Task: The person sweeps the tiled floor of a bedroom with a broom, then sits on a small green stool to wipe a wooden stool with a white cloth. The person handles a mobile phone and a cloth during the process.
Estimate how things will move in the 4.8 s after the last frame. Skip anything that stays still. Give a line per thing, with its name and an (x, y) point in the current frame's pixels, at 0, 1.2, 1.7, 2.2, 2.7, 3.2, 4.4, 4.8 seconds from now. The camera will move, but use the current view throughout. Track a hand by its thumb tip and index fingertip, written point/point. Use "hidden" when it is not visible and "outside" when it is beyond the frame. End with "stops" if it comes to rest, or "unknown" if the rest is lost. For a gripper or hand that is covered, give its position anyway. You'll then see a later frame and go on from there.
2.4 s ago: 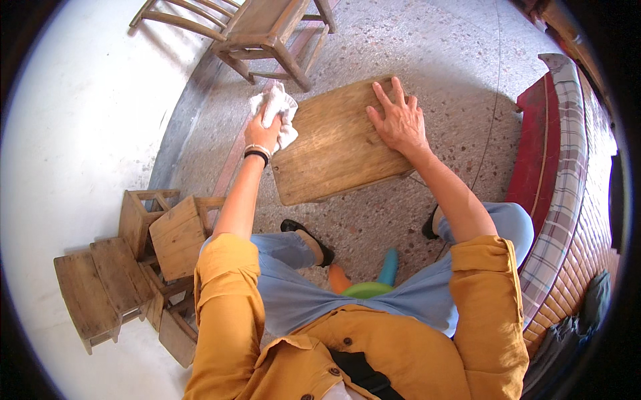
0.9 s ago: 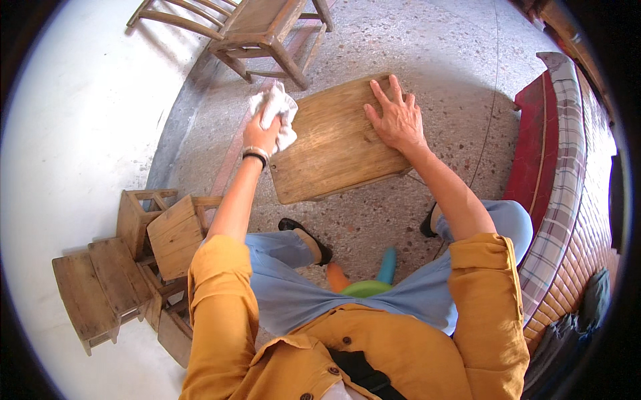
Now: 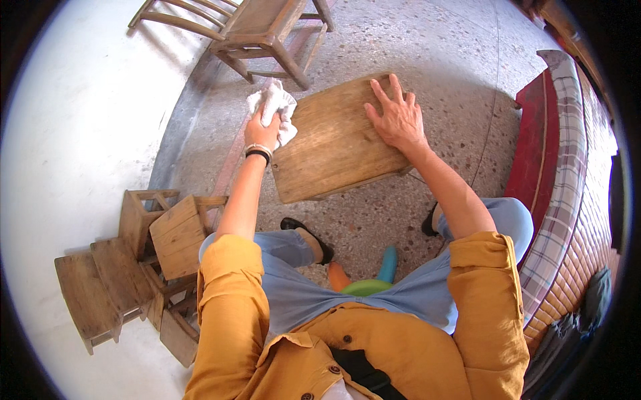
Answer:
white cloth: (275, 110) (292, 157) (314, 117) (335, 118) (368, 132) (401, 86) (408, 92) (412, 107)
left hand: (277, 118)/(268, 107) (291, 168)/(282, 149) (319, 132)/(319, 106) (317, 114)/(308, 95) (326, 127)/(307, 106) (330, 124)/(315, 102) (329, 126)/(315, 103) unknown
right hand: (370, 107)/(376, 82) (373, 107)/(380, 82) (374, 108)/(379, 82) (348, 109)/(355, 78) (364, 159)/(370, 134) (396, 96)/(409, 73) (402, 96)/(415, 81) (408, 117)/(423, 97)

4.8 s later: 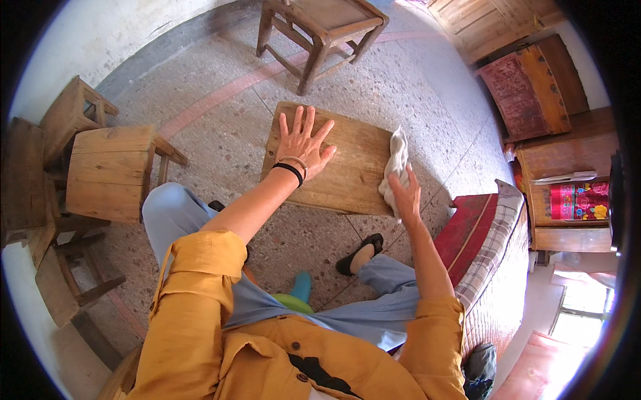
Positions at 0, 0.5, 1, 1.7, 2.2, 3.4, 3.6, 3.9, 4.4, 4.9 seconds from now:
white cloth: (396, 170) (397, 142) (396, 179) (394, 185) (395, 152) (394, 154) (394, 142) (395, 183) (395, 144) (397, 163)
right hand: (392, 177)/(406, 168) (396, 136)/(407, 133) (392, 183)/(403, 174) (390, 191)/(401, 182) (394, 151)/(407, 146) (394, 155)/(404, 149) (394, 136)/(405, 133) (392, 187)/(403, 178) (394, 139)/(407, 136) (396, 161)/(405, 158)

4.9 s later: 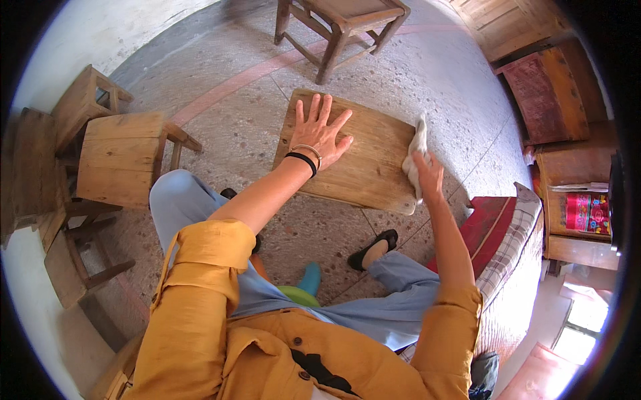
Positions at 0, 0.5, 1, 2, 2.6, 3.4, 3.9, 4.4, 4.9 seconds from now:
white cloth: (416, 157) (413, 179) (414, 136) (411, 165) (406, 132) (382, 140) (384, 122) (370, 159) (360, 155)
right hand: (415, 154)/(424, 152) (408, 182)/(421, 176) (414, 129)/(425, 128) (404, 181)/(415, 165) (395, 131)/(403, 119) (365, 159)/(370, 136) (370, 124)/(375, 106) (351, 181)/(352, 158) (337, 179)/(340, 158)

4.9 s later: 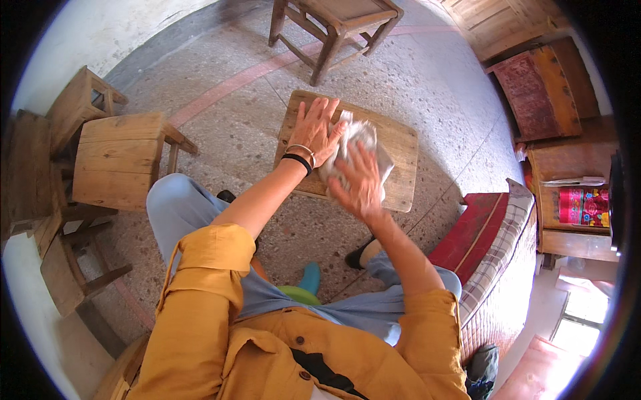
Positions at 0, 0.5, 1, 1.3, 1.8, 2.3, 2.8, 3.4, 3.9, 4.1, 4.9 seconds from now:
white cloth: (357, 155) (367, 123) (359, 149) (351, 126) (315, 142) (297, 139) (298, 94) (286, 102) (277, 156) (281, 103) (287, 102)
left hand: (344, 123)/(333, 101) (342, 119)/(332, 97) (351, 154)/(348, 116) (363, 158)/(368, 132) (317, 169)/(327, 147) (296, 163)/(305, 140) (305, 106)/(301, 86) (293, 103)/(286, 81) (285, 155)/(275, 126) (287, 99)/(275, 79) (294, 97)/(284, 77)
right hand: (334, 179)/(337, 158) (343, 129)/(351, 110) (409, 154)/(410, 142) (409, 151)/(408, 144) (400, 148)/(410, 141) (394, 147)/(411, 140) stops

